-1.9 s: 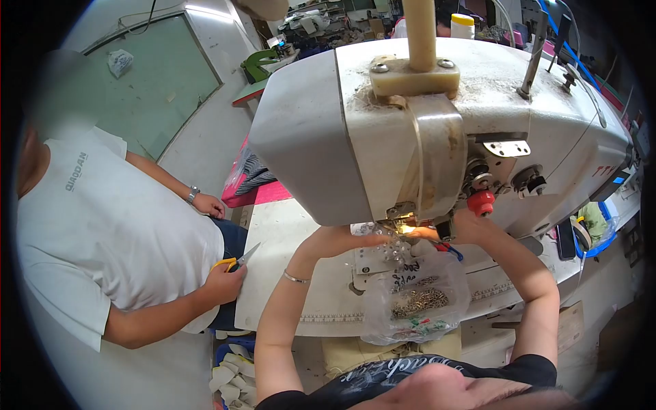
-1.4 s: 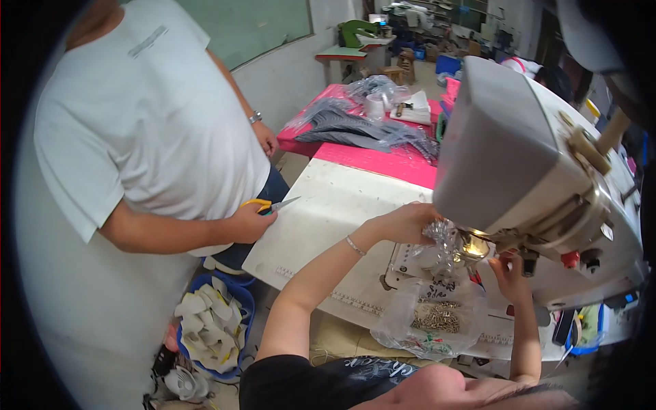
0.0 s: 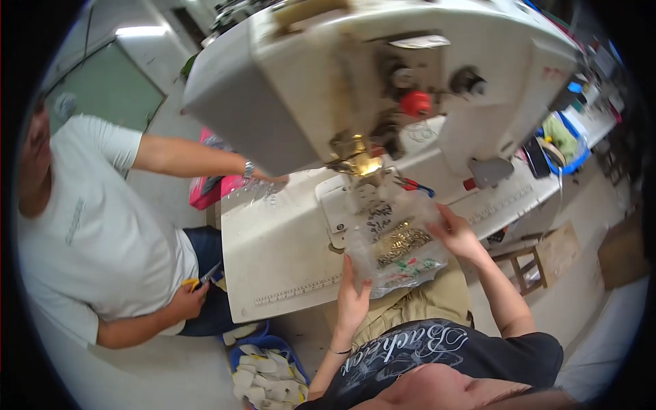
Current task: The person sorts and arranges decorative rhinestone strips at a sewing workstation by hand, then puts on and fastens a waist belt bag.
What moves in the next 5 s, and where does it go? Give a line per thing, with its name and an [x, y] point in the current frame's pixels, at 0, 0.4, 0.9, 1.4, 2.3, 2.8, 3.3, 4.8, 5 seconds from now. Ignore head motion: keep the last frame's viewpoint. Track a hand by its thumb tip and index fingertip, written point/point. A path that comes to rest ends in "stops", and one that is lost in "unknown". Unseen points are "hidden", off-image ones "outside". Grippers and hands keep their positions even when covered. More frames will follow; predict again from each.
clear plastic bag of metal pieces: [398, 244] [425, 268] [419, 264] [377, 260] [373, 262] [363, 254] [277, 175] [294, 167] [294, 167]
left hand: [370, 279]/[349, 258] [415, 301]/[401, 274] [389, 274]/[375, 258] [339, 280]/[330, 268] [313, 269]/[308, 260] [323, 272]/[315, 261] [264, 194]/[251, 187] [293, 187]/[280, 186] [293, 186]/[280, 186]
right hand: [432, 226]/[436, 208] [468, 250]/[467, 231] [457, 246]/[457, 230] [411, 241]/[405, 227] [412, 251]/[405, 249] [400, 242]/[396, 229] [381, 241]/[377, 230] [384, 240]/[383, 240] [383, 239]/[382, 240]

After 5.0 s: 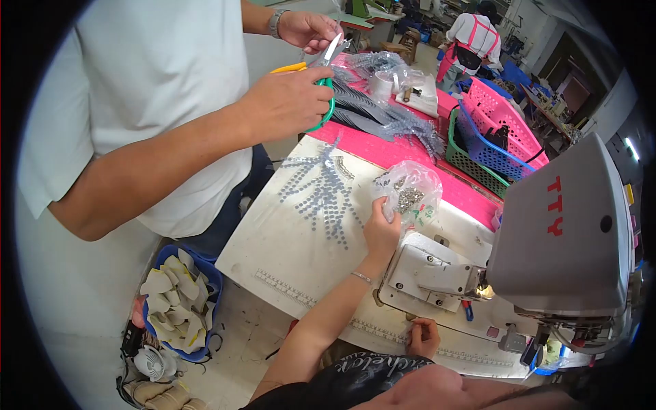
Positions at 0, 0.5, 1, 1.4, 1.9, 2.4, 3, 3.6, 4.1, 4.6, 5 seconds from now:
clear plastic bag of metal pieces: [409, 195] [411, 194] [411, 193] [409, 192] [401, 184] [342, 357] [463, 333] [458, 341] stops
left hand: [396, 212]/[384, 198] [400, 213]/[388, 200] [400, 212]/[387, 199] [399, 215]/[385, 199] [382, 202]/[370, 178] [327, 374]/[329, 342] [462, 369]/[461, 346] unknown
right hand: [416, 323]/[415, 323] [414, 324]/[411, 323] [413, 325]/[410, 322] [408, 328]/[405, 326] [404, 337]/[401, 333] [417, 391]/[413, 389] outside unknown

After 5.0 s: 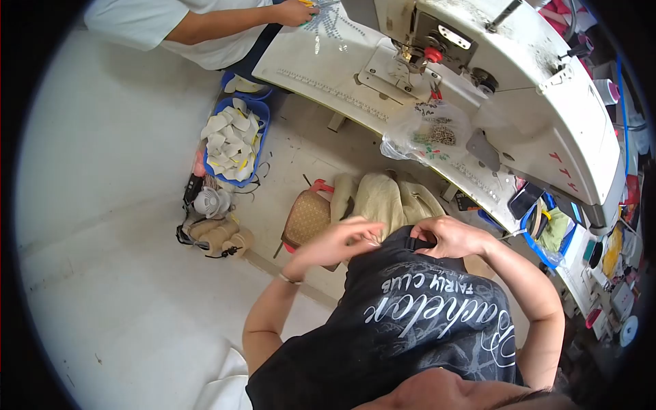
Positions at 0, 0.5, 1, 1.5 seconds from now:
black waist belt bag: [410, 240] [414, 236] [348, 232] [298, 266]
left hand: [369, 246]/[383, 226] [389, 250]/[398, 237] [349, 193]/[359, 203] [165, 200]/[206, 210]
right hand: [420, 256]/[418, 237] [433, 256]/[422, 238] [483, 233]/[481, 218] [452, 275]/[452, 270]

